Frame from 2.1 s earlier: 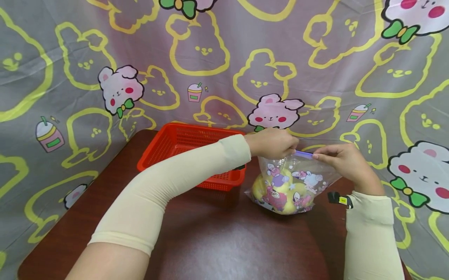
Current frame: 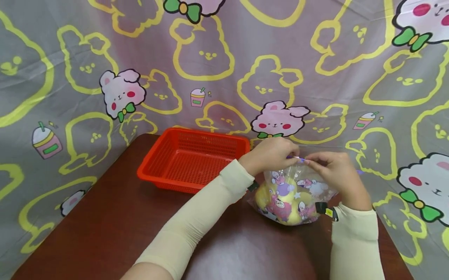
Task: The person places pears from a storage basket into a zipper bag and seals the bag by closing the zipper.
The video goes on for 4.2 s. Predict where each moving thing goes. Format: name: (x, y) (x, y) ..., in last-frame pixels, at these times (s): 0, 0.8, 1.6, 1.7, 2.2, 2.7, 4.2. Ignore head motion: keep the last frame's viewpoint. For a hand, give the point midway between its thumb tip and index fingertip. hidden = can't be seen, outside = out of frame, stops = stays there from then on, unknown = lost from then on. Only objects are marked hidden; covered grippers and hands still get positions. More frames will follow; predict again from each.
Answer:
left hand: (298, 161) (295, 159) (292, 158) (292, 158) (290, 157) (287, 158) (286, 160)
right hand: (307, 163) (308, 166) (307, 165) (307, 165) (308, 165) (309, 166) (296, 162)

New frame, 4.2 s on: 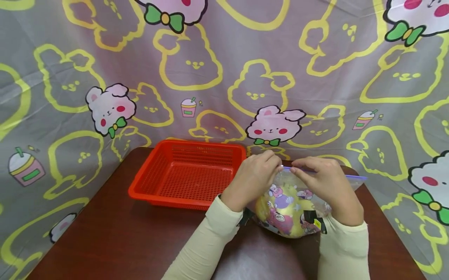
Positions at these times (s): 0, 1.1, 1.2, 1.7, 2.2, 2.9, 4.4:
left hand: (281, 168) (283, 172) (283, 172) (281, 172) (279, 171) (277, 170) (269, 167)

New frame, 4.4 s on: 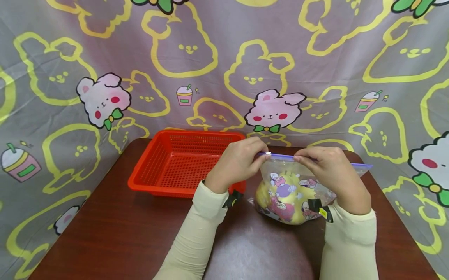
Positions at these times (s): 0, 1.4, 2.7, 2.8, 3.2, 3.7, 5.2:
clear printed zipper bag of pears: (293, 191) (291, 191) (295, 190) (295, 191) (296, 190) (296, 191) (301, 187)
left hand: (268, 156) (263, 159) (260, 159) stops
right hand: (296, 159) (297, 160) (344, 162) (350, 162) (356, 165) (356, 168) (367, 167)

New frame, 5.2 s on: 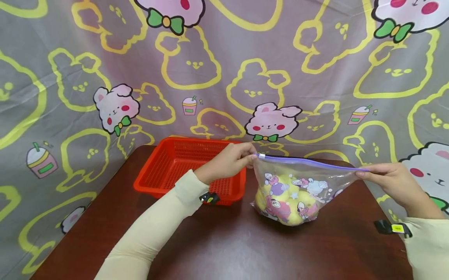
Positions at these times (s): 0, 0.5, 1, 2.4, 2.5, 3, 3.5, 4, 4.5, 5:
clear printed zipper bag of pears: (295, 191) (301, 220) (302, 230) (293, 205) (293, 205) (293, 206) (293, 208) (292, 208) stops
left hand: (257, 161) (252, 185) (251, 182) (255, 158) (254, 158) (254, 160) (268, 180) (289, 213) (293, 213) (289, 214)
right hand: (356, 174) (374, 202) (368, 202) (330, 170) (328, 169) (329, 168) (325, 179) (304, 202) (300, 203) (297, 203)

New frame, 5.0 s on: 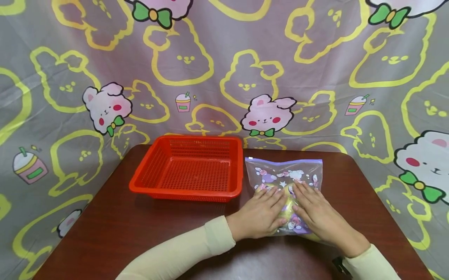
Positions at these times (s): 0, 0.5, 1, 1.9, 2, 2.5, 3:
left hand: (286, 209) (283, 202) (282, 198) unknown
right hand: (294, 198) (293, 193) (291, 190) (295, 200) (296, 201) (306, 196) unknown

